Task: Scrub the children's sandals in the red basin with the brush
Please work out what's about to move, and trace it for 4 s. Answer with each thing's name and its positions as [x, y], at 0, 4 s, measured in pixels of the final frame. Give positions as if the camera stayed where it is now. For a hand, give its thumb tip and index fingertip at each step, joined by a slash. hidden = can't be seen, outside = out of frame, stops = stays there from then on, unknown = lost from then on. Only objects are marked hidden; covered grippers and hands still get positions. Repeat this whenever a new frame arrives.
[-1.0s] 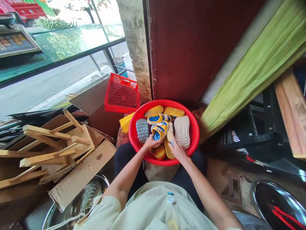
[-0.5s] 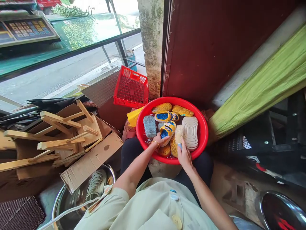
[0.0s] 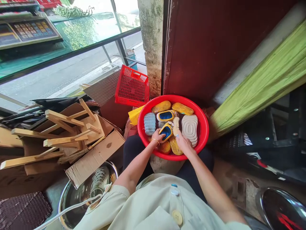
scrubbing brush with blue handle: [176, 127] [182, 124]
yellow and blue child's sandal: [166, 132] [157, 130]
white clog: [190, 130] [171, 133]
right hand: [177, 138]/[178, 130] [183, 137]/[183, 132]

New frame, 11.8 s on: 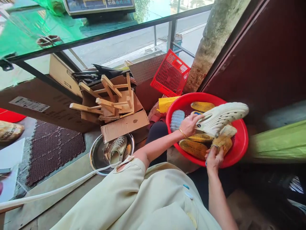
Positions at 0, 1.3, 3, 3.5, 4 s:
scrubbing brush with blue handle: [225, 135] [226, 144] [196, 137] [198, 140] [194, 133]
yellow and blue child's sandal: [201, 137] [203, 135] [191, 129] stops
white clog: [221, 118] [185, 113] stops
left hand: [195, 128]/[201, 116] [198, 144]/[198, 128] [188, 122]/[196, 128] stops
right hand: [214, 146]/[219, 144] [220, 149]/[223, 147] [195, 148]/[199, 139] [198, 157]/[201, 145] [194, 142]/[195, 134]

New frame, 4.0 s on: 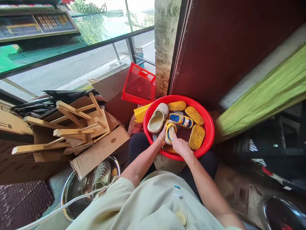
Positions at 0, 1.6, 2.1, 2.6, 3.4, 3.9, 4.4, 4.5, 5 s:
scrubbing brush with blue handle: [173, 134] [180, 127] [188, 131] [200, 135] [203, 135] [202, 135] [179, 129] [182, 129] [181, 130]
yellow and blue child's sandal: [170, 132] [169, 128] [171, 122] [175, 113] [168, 109] stops
yellow and blue child's sandal: [181, 120] [181, 120] [181, 120] [181, 120] [184, 123] [181, 126] [170, 134] stops
right hand: [175, 143]/[174, 135] [183, 140]/[181, 129] [189, 143]/[188, 133] [197, 143]/[202, 138] [200, 144]/[204, 139] [200, 143]/[203, 138] [181, 141]/[182, 134] [183, 135]/[184, 130] [184, 143]/[183, 135]

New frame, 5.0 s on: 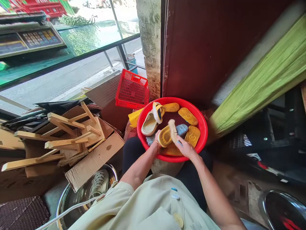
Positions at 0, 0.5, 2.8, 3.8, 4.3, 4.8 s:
scrubbing brush with blue handle: [174, 132] [183, 134] [171, 137] [186, 135] stops
yellow and blue child's sandal: [159, 112] [159, 112] [159, 112] [159, 112] [159, 112] [173, 120]
yellow and blue child's sandal: [165, 136] [171, 138] [169, 135] [164, 120] [155, 120] [165, 119]
left hand: [164, 130]/[168, 132] [172, 130]/[169, 136] [165, 131]/[169, 134] [166, 130]/[166, 122] [156, 129]/[159, 125] [172, 132]/[173, 125]
right hand: [177, 145]/[176, 136] [184, 148]/[186, 139] [172, 151]/[173, 142] [185, 144]/[189, 139] [187, 144]/[190, 140] [187, 145]/[190, 140]

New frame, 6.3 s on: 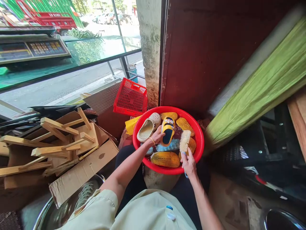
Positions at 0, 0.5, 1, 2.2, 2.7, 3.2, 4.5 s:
scrubbing brush with blue handle: [185, 143] [182, 138] [169, 137] [166, 145] [168, 148] [176, 156] [186, 152]
yellow and blue child's sandal: [167, 130] [166, 142] [166, 141] [164, 138] [164, 137] [163, 131] [166, 138]
left hand: [165, 135]/[165, 129] [164, 143]/[166, 145] [161, 149]/[163, 140] [163, 140]/[162, 139] [163, 141]/[160, 138] [163, 140]/[158, 132] [168, 165]/[168, 152]
right hand: [182, 153]/[187, 148] [181, 147]/[184, 140] [172, 152]/[173, 143] [168, 154]/[168, 148] [171, 159]/[170, 152] [181, 168]/[180, 159] [186, 158]/[186, 161]

